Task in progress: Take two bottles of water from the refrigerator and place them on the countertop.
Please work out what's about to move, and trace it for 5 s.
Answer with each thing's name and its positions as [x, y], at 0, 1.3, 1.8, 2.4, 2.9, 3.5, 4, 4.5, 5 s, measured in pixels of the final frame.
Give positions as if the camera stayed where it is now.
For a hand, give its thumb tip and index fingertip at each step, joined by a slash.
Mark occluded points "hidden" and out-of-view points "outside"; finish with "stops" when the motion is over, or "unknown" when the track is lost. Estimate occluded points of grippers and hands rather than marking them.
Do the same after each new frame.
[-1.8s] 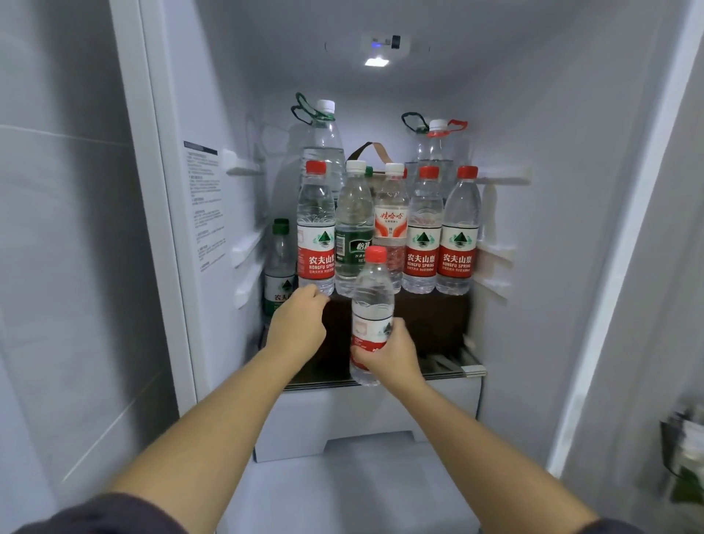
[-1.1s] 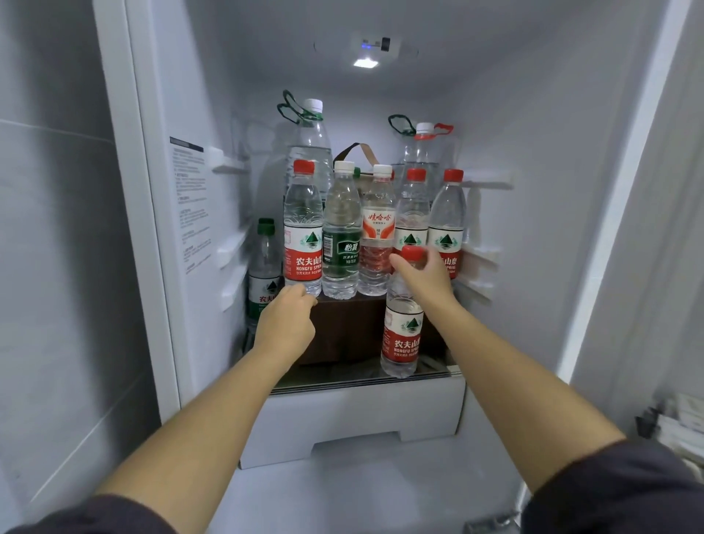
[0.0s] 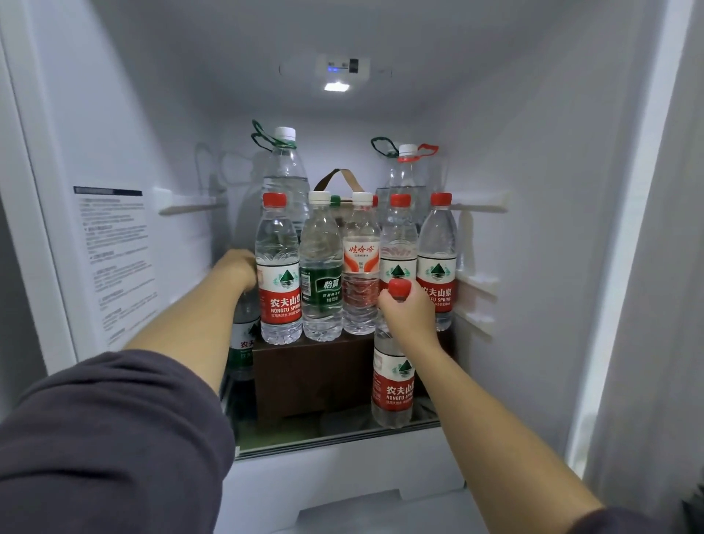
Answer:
red-capped water bottle: [394, 357] [394, 361] [392, 359] [394, 357] [397, 353] [474, 446] hidden hidden hidden
green-capped water bottle: [244, 325] [264, 368] [304, 370] [309, 366] [314, 361] [362, 451] hidden hidden hidden
left hand: [258, 271]/[255, 276] [270, 286]/[267, 279] [317, 299]/[315, 278] [339, 370]/[309, 338] [342, 409]/[315, 378] [407, 526]/[362, 466] unknown
right hand: [383, 295]/[388, 300] [381, 298]/[384, 298] [381, 298]/[385, 303] [369, 364]/[393, 340] [362, 409]/[390, 367] [429, 530]/[474, 472] unknown

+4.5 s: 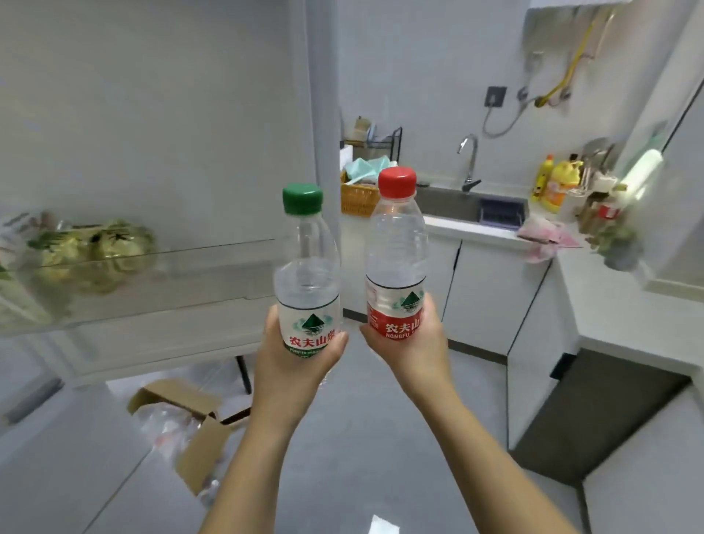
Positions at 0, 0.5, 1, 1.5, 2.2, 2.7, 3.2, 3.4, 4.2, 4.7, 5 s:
red-capped water bottle: [396, 262] [531, 235] [616, 244] outside outside outside outside outside outside stops
green-capped water bottle: [307, 279] [444, 237] [518, 242] [615, 242] [655, 253] [652, 288] [650, 300] [650, 303] [668, 290] stops
left hand: [347, 337]/[313, 310] [466, 278]/[448, 252] [547, 271]/[526, 247] [667, 269]/[639, 246] [679, 262]/[667, 250] [678, 293]/[658, 284] [666, 308]/[661, 287] [663, 311]/[655, 296] [682, 297]/[662, 286] stops
right hand: [361, 325]/[391, 296] [485, 279]/[522, 260] [563, 279]/[606, 268] [683, 278]/outside [699, 275]/outside [684, 308]/outside [674, 322]/[699, 320] [679, 324]/[701, 323] [687, 304]/outside [690, 308]/outside [693, 307]/outside

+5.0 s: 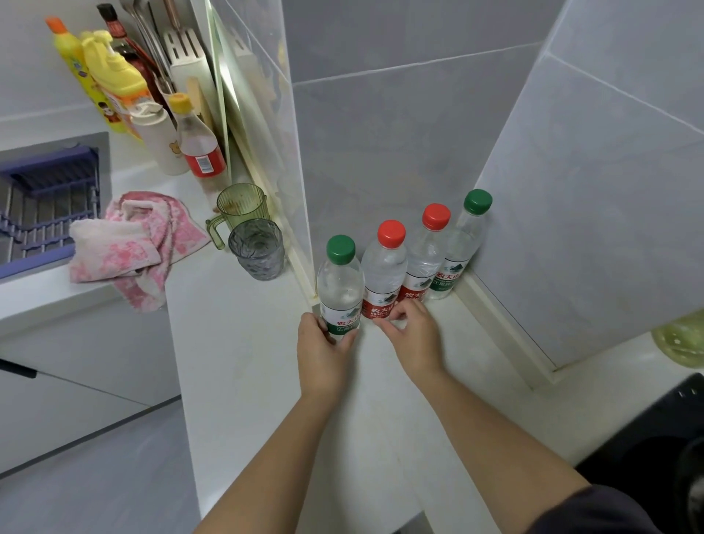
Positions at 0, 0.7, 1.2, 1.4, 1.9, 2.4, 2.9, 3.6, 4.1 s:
left hand: [354, 330]/[329, 334] [352, 335]/[336, 349] [328, 405]/[301, 358] [303, 464]/[253, 395] outside unknown
right hand: [376, 322]/[393, 323] [384, 319]/[410, 311] [384, 367]/[408, 343] [368, 423]/[399, 369] outside unknown

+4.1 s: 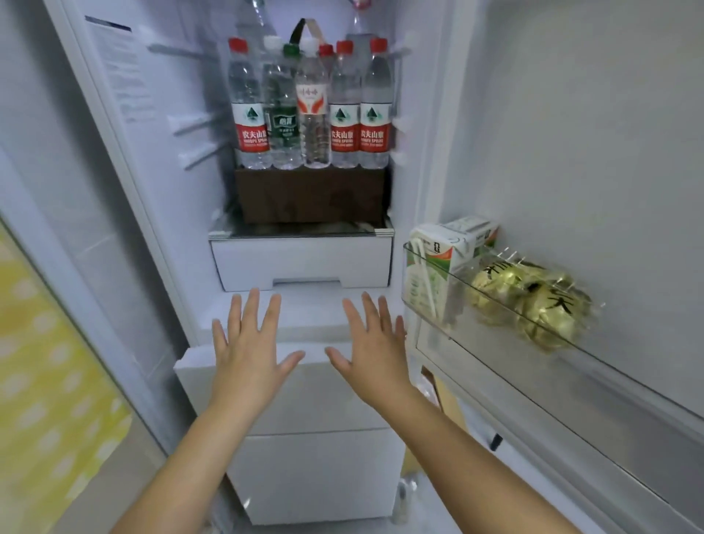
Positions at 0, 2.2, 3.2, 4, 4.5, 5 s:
green-capped water bottle: hidden [235, 148] [263, 168] [311, 180] [332, 179] [329, 179]
left hand: [302, 344]/[270, 289] [232, 127]/[234, 121] [254, 122]/[263, 113] [265, 193]/[277, 166] [270, 196]/[278, 172] [257, 150]/[242, 130]
right hand: [329, 342]/[348, 295] [322, 182]/[319, 171] [301, 186]/[308, 162] [301, 189]/[318, 172] [307, 168]/[344, 152] [325, 134]/[325, 140]

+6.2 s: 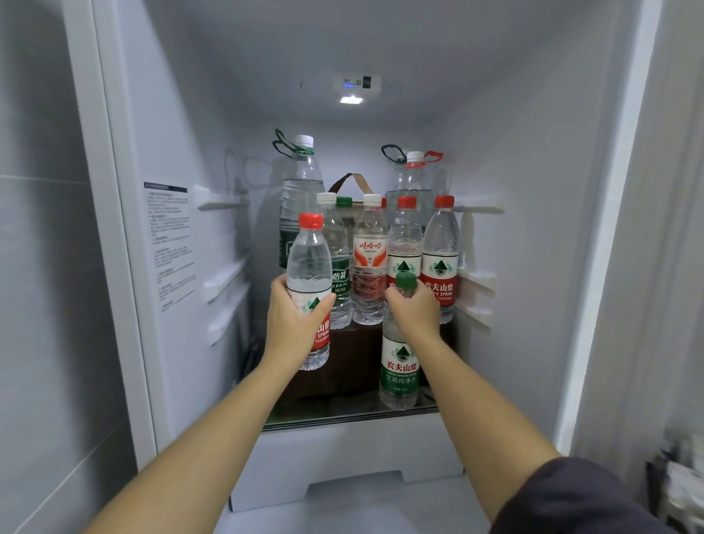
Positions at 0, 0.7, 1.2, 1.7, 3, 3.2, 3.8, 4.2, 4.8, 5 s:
green-capped water bottle: [400, 345] [399, 343] [399, 342] [406, 383] [405, 473] [406, 478] outside hidden hidden hidden
red-capped water bottle: [309, 293] [321, 347] [319, 348] [330, 396] [326, 469] [326, 472] outside hidden hidden hidden
left hand: [330, 296]/[297, 275] [342, 351]/[310, 327] [344, 367]/[313, 345] [357, 422]/[329, 392] [350, 500]/[326, 462] [350, 508]/[329, 471] outside unknown
right hand: [390, 289]/[391, 296] [390, 289]/[391, 297] [377, 329]/[405, 305] [381, 369]/[410, 329] [374, 498]/[394, 464] [376, 501]/[400, 472] outside unknown

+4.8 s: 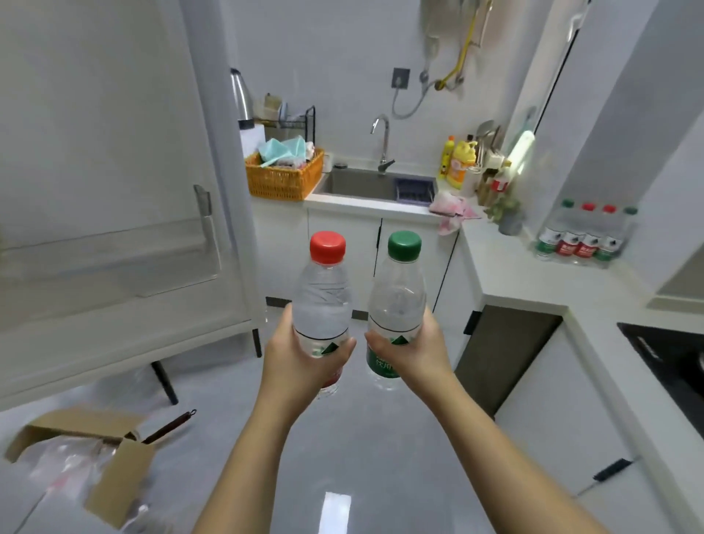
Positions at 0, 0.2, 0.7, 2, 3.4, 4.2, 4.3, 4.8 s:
green-capped water bottle: [396, 308] [445, 282] [536, 269] [589, 254] [608, 261] [623, 262] [624, 261] [626, 257]
red-capped water bottle: [322, 310] [377, 270] [485, 251] [545, 248] [579, 253] [596, 254] stops
left hand: [352, 343]/[326, 314] [399, 303]/[381, 276] [501, 278]/[489, 251] [552, 262]/[543, 252] [582, 267]/[575, 258] [596, 267]/[583, 260] stops
right hand: [365, 336]/[386, 304] [415, 303]/[435, 275] [507, 277]/[524, 261] [570, 258]/[588, 253] [590, 271]/[606, 267] [602, 276]/[619, 274] [604, 276]/[621, 274] [606, 271]/[620, 271]

